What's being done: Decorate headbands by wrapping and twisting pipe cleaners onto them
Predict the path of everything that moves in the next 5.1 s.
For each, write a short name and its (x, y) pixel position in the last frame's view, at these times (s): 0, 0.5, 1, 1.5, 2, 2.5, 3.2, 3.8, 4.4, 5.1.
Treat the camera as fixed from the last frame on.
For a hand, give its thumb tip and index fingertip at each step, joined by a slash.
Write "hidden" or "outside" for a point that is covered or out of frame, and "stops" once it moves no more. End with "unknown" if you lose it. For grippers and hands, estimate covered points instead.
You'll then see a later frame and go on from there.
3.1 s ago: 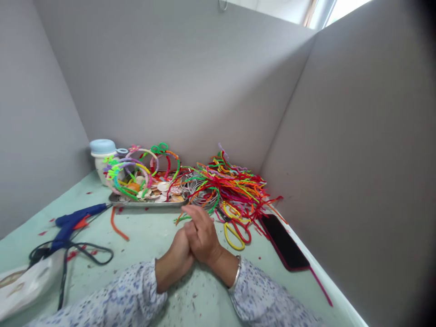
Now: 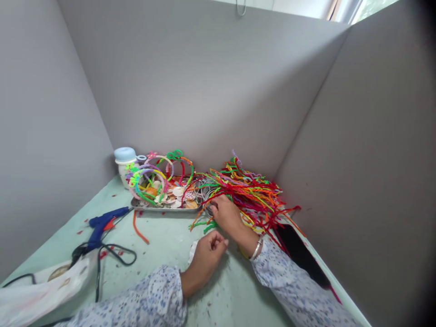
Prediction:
thin gray headband: hidden hidden hidden hidden hidden hidden (216, 190) (207, 182) (202, 153) (209, 160)
bunch of multicolored pipe cleaners: (244, 191) (247, 186) (247, 183) (247, 184) (246, 185) (246, 184) (255, 184) stops
left hand: (227, 241)/(223, 248) (228, 240)/(225, 247) (229, 243)/(226, 250) (230, 243)/(227, 250) (229, 243)/(227, 250) (228, 240)/(226, 247) (214, 178)/(212, 181) (209, 170)/(210, 171) (193, 157)/(198, 161) (197, 163)/(201, 167)
right hand: (213, 206)/(210, 204) (225, 187)/(221, 187) (235, 175)/(232, 176) (238, 173)/(235, 180) (245, 173)/(237, 183) (238, 177)/(232, 185) (225, 203)/(224, 206) (235, 197)/(229, 192) (237, 196)/(231, 192) (234, 199)/(230, 195)

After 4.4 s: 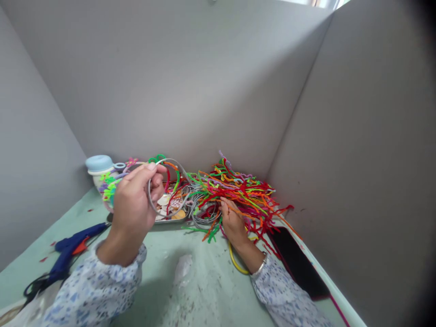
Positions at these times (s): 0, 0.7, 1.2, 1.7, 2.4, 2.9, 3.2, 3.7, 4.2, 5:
thin gray headband: (170, 161) (184, 167) (192, 172) (206, 184) (204, 184) (225, 171) (228, 167) (221, 181) (209, 162) (187, 157)
left hand: (159, 167)/(165, 171) (169, 171)/(175, 177) (172, 176)/(173, 180) (186, 183)/(187, 190) (184, 181)/(185, 190) (206, 194)/(217, 198) (205, 193)/(215, 196) (221, 213)/(230, 208) (188, 187)/(196, 195) (169, 182)/(175, 186)
right hand: (224, 203)/(219, 198) (221, 207)/(217, 202) (223, 201)/(220, 194) (216, 201)/(210, 198) (227, 191)/(219, 195) (244, 186)/(237, 196) (254, 180)/(248, 191) (245, 187)/(235, 197) (252, 191)/(249, 193) (246, 194)/(244, 196)

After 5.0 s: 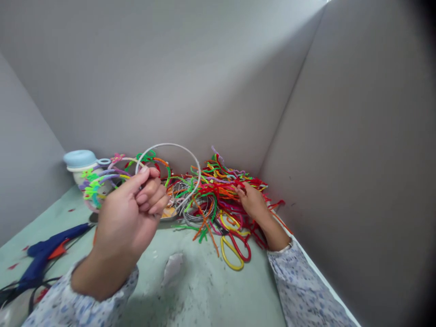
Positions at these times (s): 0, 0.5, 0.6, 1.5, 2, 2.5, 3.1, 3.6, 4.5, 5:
thin gray headband: (172, 144) (128, 162) (130, 162) (136, 161) (141, 161) (146, 163) (162, 167) (178, 174) (183, 226) (172, 257)
pink pipe cleaner: hidden hidden hidden hidden (241, 183) (260, 178) (270, 163) (295, 152) (234, 198) (246, 246)
left hand: (151, 173)/(157, 176) (152, 171)/(160, 178) (153, 171)/(161, 179) (164, 174)/(172, 183) (167, 176)/(177, 185) (171, 177)/(179, 186) (184, 182)/(189, 195) (203, 194)/(207, 204) (200, 244)/(207, 256) (196, 275)/(194, 291)
right hand: (239, 189)/(236, 191) (232, 197)/(231, 196) (233, 194)/(231, 194) (259, 183)/(250, 179) (250, 184)/(244, 185) (262, 179)/(257, 183) (270, 170)/(268, 174) (290, 158)/(288, 164) (218, 217)/(215, 215) (199, 261)/(197, 261)

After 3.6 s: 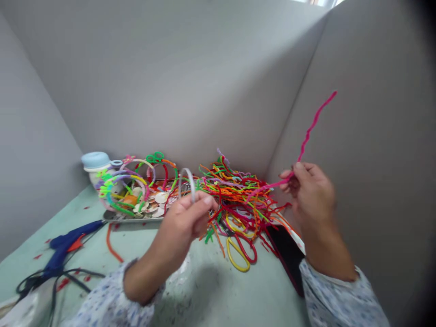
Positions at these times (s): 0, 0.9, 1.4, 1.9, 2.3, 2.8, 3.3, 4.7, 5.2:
thin gray headband: (189, 178) (193, 225) (182, 254) (185, 247) (189, 249) (185, 243) (188, 238) (207, 261) (201, 235)
pink pipe cleaner: (300, 158) (241, 201) (251, 247) (275, 269) (281, 265) (248, 231) (254, 238) (241, 219) (244, 213)
left hand: (212, 197)/(216, 207) (209, 243)/(215, 255) (204, 272)/(202, 286) (205, 268)/(203, 285) (207, 270)/(204, 289) (205, 261)/(202, 275) (205, 257)/(201, 270) (223, 315)/outside (202, 261)/(204, 265)
right hand: (295, 164)/(294, 169) (226, 219)/(222, 216) (207, 259)/(204, 259) (211, 260)/(206, 265) (212, 257)/(207, 258) (205, 244)/(203, 254) (205, 247)/(205, 258) (205, 243)/(205, 237) (215, 234)/(216, 244)

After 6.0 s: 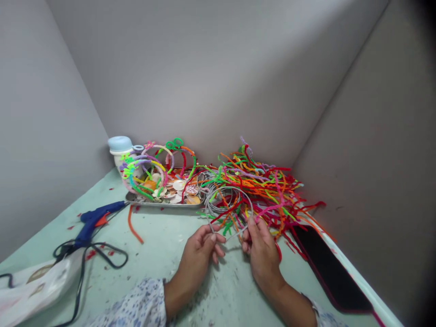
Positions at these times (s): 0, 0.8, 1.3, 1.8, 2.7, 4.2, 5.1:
pink pipe cleaner: (277, 206) (272, 205) (274, 206) (270, 220) (288, 254) (299, 253) (314, 274)
left hand: (220, 231)/(220, 230) (226, 237)/(228, 239) (224, 236)/(228, 244) (222, 234)/(225, 248) (222, 232)/(228, 237) (225, 233)/(225, 245) (229, 236)/(229, 244)
right hand: (250, 218)/(246, 229) (245, 223)/(239, 227) (247, 224)/(240, 226) (234, 233)/(228, 232) (231, 231)/(227, 232) (230, 231)/(226, 235) (231, 236)/(228, 239)

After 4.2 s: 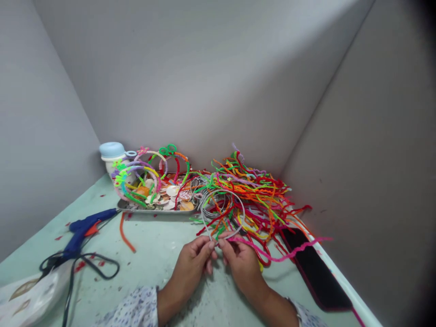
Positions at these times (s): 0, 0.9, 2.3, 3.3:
thin gray headband: (223, 190) (226, 194) (239, 245) (249, 249)
pink pipe cleaner: (284, 258) (297, 277) (301, 278) (296, 296)
left hand: (216, 241)/(217, 252) (220, 243)/(220, 251) (216, 240)/(219, 237) (221, 243)/(220, 243)
right hand: (221, 239)/(218, 242) (222, 243)/(219, 246) (228, 244)/(225, 242) (224, 244)/(222, 241)

